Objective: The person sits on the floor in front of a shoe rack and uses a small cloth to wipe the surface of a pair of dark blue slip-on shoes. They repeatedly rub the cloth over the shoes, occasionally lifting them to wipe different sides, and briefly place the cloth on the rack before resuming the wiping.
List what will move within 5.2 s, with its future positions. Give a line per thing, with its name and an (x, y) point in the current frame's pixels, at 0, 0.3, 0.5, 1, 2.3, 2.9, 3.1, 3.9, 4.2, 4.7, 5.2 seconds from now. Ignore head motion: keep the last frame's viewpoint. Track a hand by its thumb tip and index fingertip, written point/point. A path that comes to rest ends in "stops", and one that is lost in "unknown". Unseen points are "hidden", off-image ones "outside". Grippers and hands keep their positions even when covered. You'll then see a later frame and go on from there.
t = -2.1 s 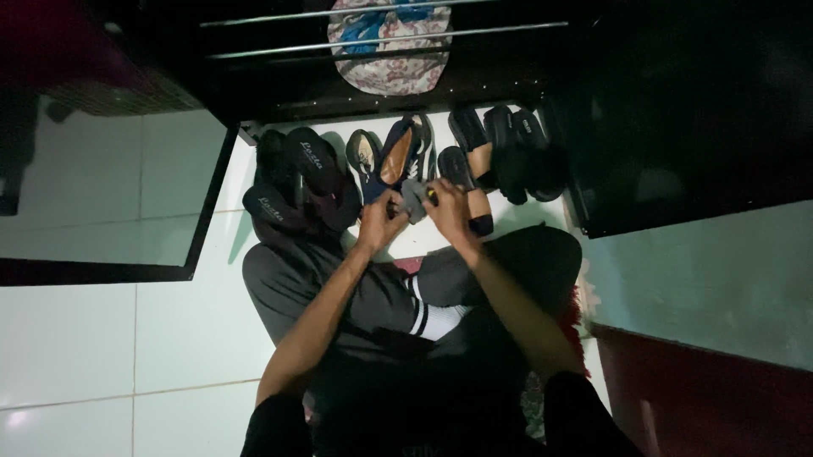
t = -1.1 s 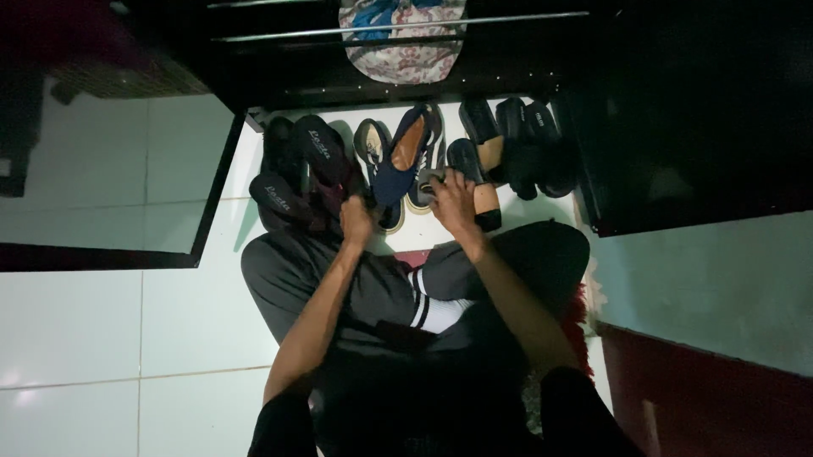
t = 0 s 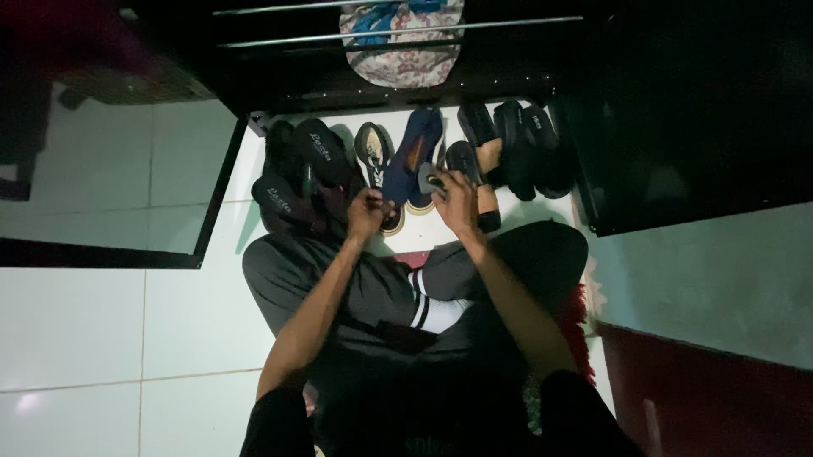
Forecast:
dark blue slip-on shoe: (412, 156) (426, 163) (433, 171) (423, 169) (439, 163) (426, 169) (411, 178) (421, 170) (440, 160) (421, 164) (423, 163)
small gray cloth: (431, 179) (452, 168) (439, 184) (461, 171) (408, 168) (460, 151) (416, 162) (448, 151) (397, 167) (454, 148) (415, 186)
left hand: (395, 204)/(386, 198) (390, 200)/(384, 191) (392, 204)/(389, 192) (372, 191)/(370, 184) (373, 204)/(374, 187) (375, 200)/(373, 186) (374, 204)/(373, 188) (375, 190)/(373, 182) stops
right hand: (434, 192)/(435, 173) (454, 179)/(458, 161) (444, 191)/(442, 178) (462, 176)/(464, 163) (409, 189)/(406, 158) (461, 169)/(462, 152) (422, 187)/(413, 166) (446, 167)/(442, 148) (403, 187)/(391, 165) (462, 152)/(463, 147) (420, 193)/(410, 177)

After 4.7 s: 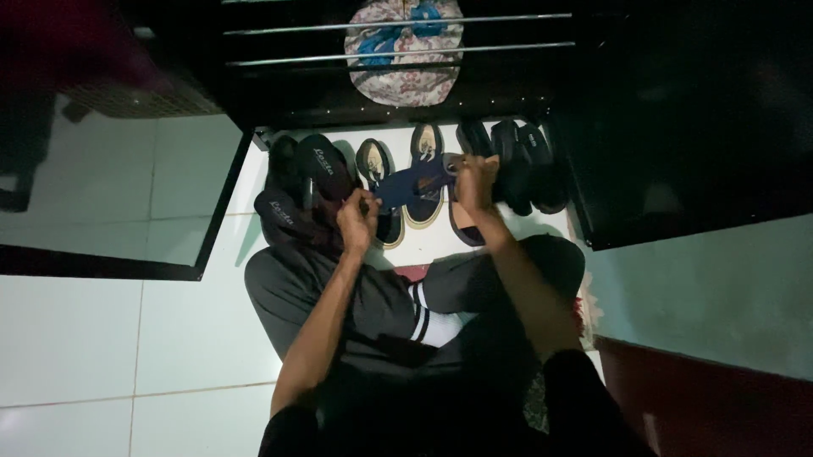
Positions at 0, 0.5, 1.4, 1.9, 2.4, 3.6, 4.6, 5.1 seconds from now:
small gray cloth: (453, 164) (415, 200) (413, 191) (416, 194) (437, 181) (414, 190) (449, 166) (446, 166)
right hand: (461, 168)/(461, 163) (419, 207)/(410, 192) (415, 196)/(409, 183) (422, 200)/(410, 191) (441, 188)/(439, 178) (419, 196)/(413, 182) (457, 183)/(450, 167) (448, 178)/(447, 166)

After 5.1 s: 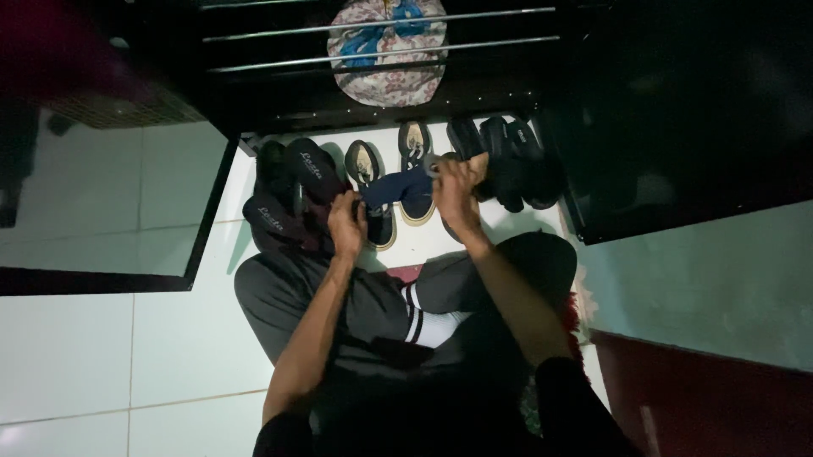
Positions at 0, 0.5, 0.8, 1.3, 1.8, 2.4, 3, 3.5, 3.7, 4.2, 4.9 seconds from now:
small gray cloth: (433, 165) (396, 175) (449, 165) (364, 187) (411, 202) (428, 187) (422, 173) (409, 182) (390, 180) (393, 232) (425, 190)
left hand: (362, 204)/(362, 200) (362, 204)/(361, 201) (362, 203)/(361, 198) (358, 202)/(359, 201) (360, 204)/(359, 196) (379, 205)/(371, 202) (371, 211)/(370, 203) (364, 200)/(361, 194) (366, 205)/(364, 195) (362, 202)/(365, 194) (354, 222)/(357, 225)
right hand: (437, 177)/(435, 165) (404, 189)/(395, 177) (453, 176)/(449, 161) (375, 209)/(362, 200) (419, 214)/(409, 201) (432, 202)/(429, 182) (422, 191)/(419, 178) (411, 200)/(410, 182) (393, 198)/(391, 177) (399, 238)/(393, 229) (429, 202)/(429, 181)

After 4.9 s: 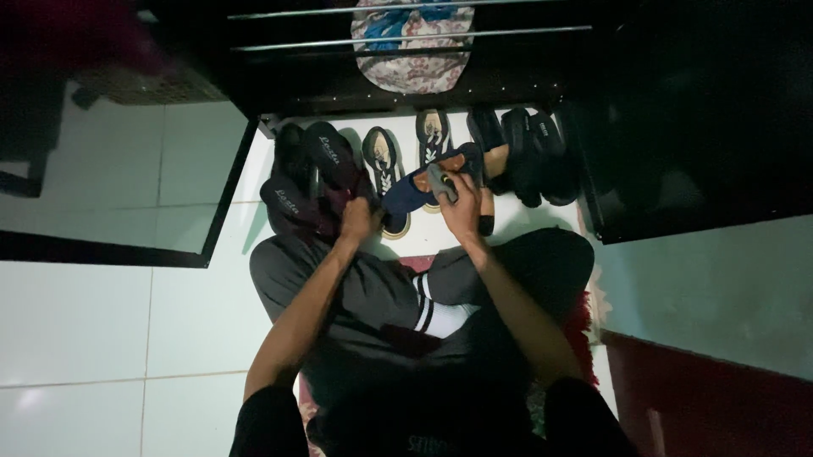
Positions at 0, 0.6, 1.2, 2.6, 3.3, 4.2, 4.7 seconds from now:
dark blue slip-on shoe: (424, 182) (432, 175) (410, 176) (422, 175) (391, 183) (417, 168) (416, 177)
small gray cloth: (441, 182) (431, 194) (406, 169) (455, 160) (400, 168) (395, 175) (436, 160)
left hand: (367, 210)/(370, 213) (385, 198)/(380, 194) (376, 185)/(371, 182) (376, 188)/(375, 184) (378, 189)/(376, 187) (376, 193)/(375, 189) (375, 186)/(373, 182)
right hand: (444, 193)/(445, 173) (435, 202)/(429, 185) (417, 185)/(407, 165) (456, 176)/(455, 154) (409, 185)/(401, 177) (405, 190)/(394, 177) (441, 178)/(436, 161)

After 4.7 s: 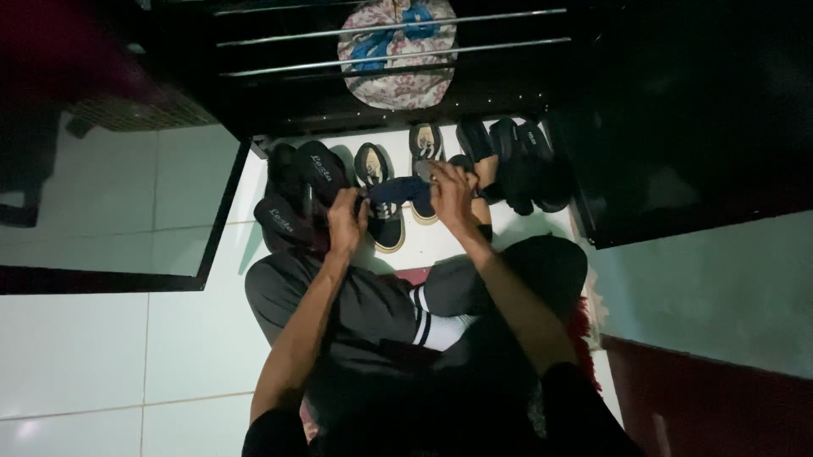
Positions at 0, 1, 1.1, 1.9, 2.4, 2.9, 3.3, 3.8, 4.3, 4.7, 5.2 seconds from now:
small gray cloth: (426, 171) (407, 191) (413, 186) (413, 193) (413, 191) (414, 195) (433, 183) (414, 200) (447, 172) (438, 185) (442, 196)
left hand: (367, 199)/(365, 196) (364, 202)/(362, 196) (363, 203)/(362, 198) (361, 203)/(360, 198) (366, 204)/(364, 200) (363, 201)/(362, 196) (366, 203)/(365, 200) (359, 199)/(356, 195) (360, 204)/(350, 188) (365, 202)/(356, 190) (363, 200)/(360, 189)
right hand: (432, 189)/(426, 172) (412, 200)/(408, 187) (417, 194)/(415, 181) (417, 199)/(412, 196) (413, 197)/(403, 187) (409, 195)/(408, 180) (436, 191)/(430, 188) (417, 202)/(405, 191) (453, 174)/(451, 167) (446, 191)/(449, 191) (447, 194)/(443, 180)

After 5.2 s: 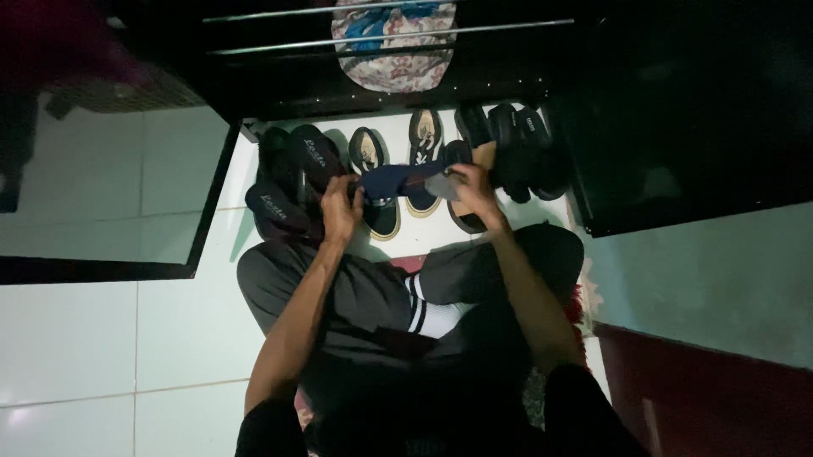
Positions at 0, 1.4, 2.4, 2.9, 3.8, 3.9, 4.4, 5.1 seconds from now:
small gray cloth: (442, 185) (435, 187) (450, 175) (443, 167) (438, 181) (431, 183) (430, 171) (421, 165)
left hand: (361, 189)/(358, 178) (365, 188)/(362, 179) (364, 187)/(362, 178) (363, 188)/(359, 180) (364, 194)/(363, 172) (366, 193)/(365, 175) (382, 192)/(373, 182) (379, 192)/(370, 188)
right hand: (447, 183)/(443, 169) (440, 189)/(435, 176) (465, 168)/(453, 157) (445, 175)/(444, 160) (445, 182)/(441, 165) (429, 192)/(431, 171) (427, 192)/(432, 168) (426, 184)/(420, 168)

